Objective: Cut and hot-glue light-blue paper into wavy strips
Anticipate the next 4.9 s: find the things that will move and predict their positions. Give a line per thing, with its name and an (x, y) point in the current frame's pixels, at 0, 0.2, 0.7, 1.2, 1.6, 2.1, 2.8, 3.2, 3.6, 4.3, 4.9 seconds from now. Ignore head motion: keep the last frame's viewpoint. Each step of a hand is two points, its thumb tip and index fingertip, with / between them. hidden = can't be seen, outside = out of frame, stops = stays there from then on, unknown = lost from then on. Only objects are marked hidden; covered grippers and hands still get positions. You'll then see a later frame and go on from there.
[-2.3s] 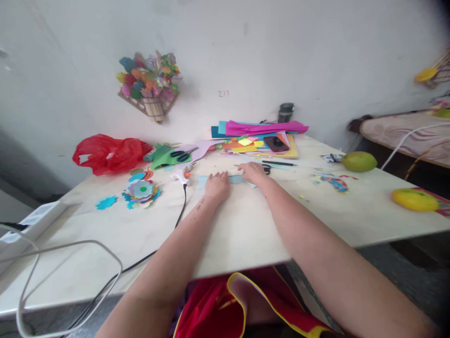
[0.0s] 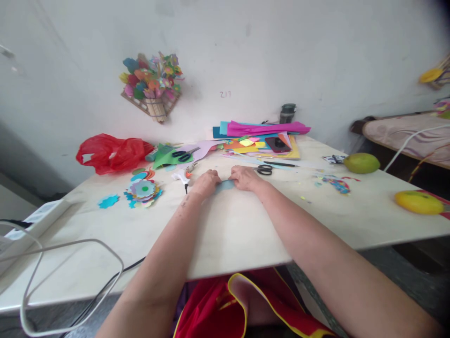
light-blue wavy paper strip: (227, 185) (228, 185) (221, 185) (218, 187) (217, 185) (216, 185) (215, 185) (218, 186) (215, 186) (218, 183) (222, 190)
left hand: (215, 182)/(222, 184) (214, 185)/(221, 187) (212, 182)/(217, 181) (206, 184)/(210, 184) (207, 180)/(211, 181) (203, 185)/(212, 183) (219, 189)/(207, 184) (214, 181)/(212, 180) (202, 183)/(206, 182) (207, 179)/(209, 179) (214, 181)/(213, 179)
right hand: (235, 180)/(229, 182) (234, 182)/(230, 183) (223, 186)/(217, 181) (222, 188)/(217, 180) (221, 186)/(218, 176) (220, 188)/(215, 181) (221, 187)/(216, 180) (219, 187)/(215, 181) (220, 187)/(216, 180) (219, 180)/(215, 177) (216, 179)/(214, 181)

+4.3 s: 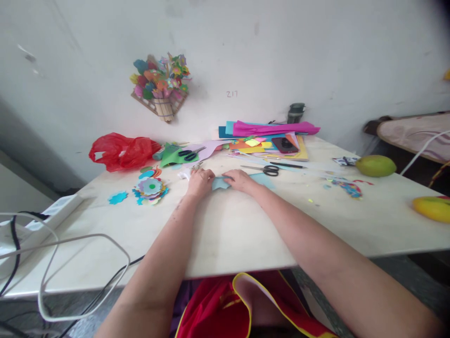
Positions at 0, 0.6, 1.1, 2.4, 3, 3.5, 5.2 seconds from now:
light-blue wavy paper strip: (224, 183) (227, 190) (224, 188) (228, 189) (229, 189) (230, 187) (233, 178)
left hand: (212, 178)/(214, 178) (220, 181)/(218, 179) (219, 181)/(218, 179) (218, 183)/(217, 180) (222, 181)/(219, 181) (218, 178)/(217, 182) (219, 185)/(215, 189)
right hand: (225, 180)/(220, 176) (222, 179)/(219, 180) (223, 180)/(218, 181) (222, 180)/(228, 185) (221, 181)/(224, 185) (228, 180)/(231, 183) (244, 162)/(249, 167)

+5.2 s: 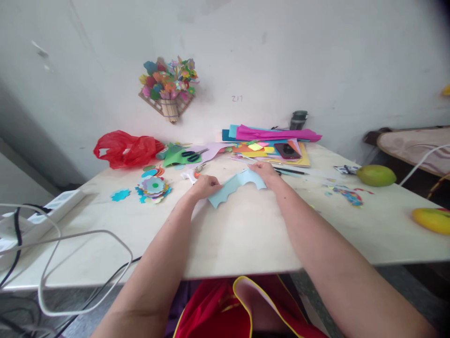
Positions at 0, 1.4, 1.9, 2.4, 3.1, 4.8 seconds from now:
light-blue wavy paper strip: (236, 181) (186, 159) (191, 153) (215, 175) (217, 183) (169, 149)
white hot glue gun: hidden hidden (205, 166) (237, 158) (238, 161) (248, 153)
left hand: (222, 187)/(218, 191) (181, 163)/(181, 164) (186, 156)/(186, 157) (212, 180)/(206, 180) (213, 183)/(218, 176) (166, 155)/(165, 160)
right hand: (247, 165)/(252, 171) (187, 181)/(191, 174) (208, 176)/(208, 171) (233, 170)/(234, 167) (231, 168)/(233, 169) (238, 159)/(241, 160)

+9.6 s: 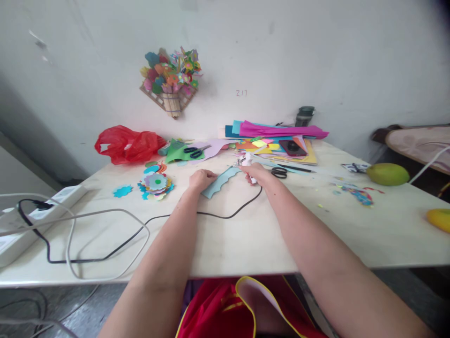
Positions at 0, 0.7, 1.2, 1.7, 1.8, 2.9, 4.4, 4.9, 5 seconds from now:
left hand: (215, 179)/(216, 177) (215, 179)/(216, 177) (215, 179)/(216, 177) (216, 179)/(216, 177) (216, 179)/(216, 177) (216, 179)/(216, 177) (212, 181)/(210, 179) (205, 185)/(205, 185) (205, 185)/(205, 184)

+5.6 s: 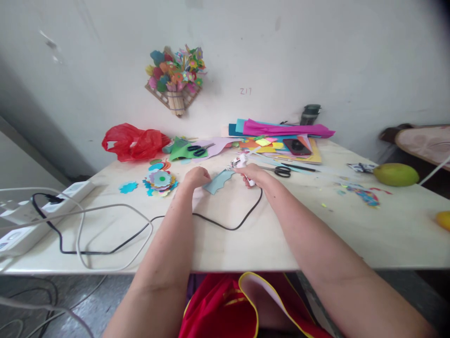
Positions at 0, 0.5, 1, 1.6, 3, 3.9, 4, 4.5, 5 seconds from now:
white hot glue gun: (240, 162) (237, 164) (237, 163) (238, 163) (231, 165) (226, 169) stops
right hand: (233, 169)/(240, 174) (230, 172)/(238, 175) (230, 172)/(238, 175) (232, 170)/(238, 175) (224, 172)/(233, 178) (219, 176)/(228, 181) stops

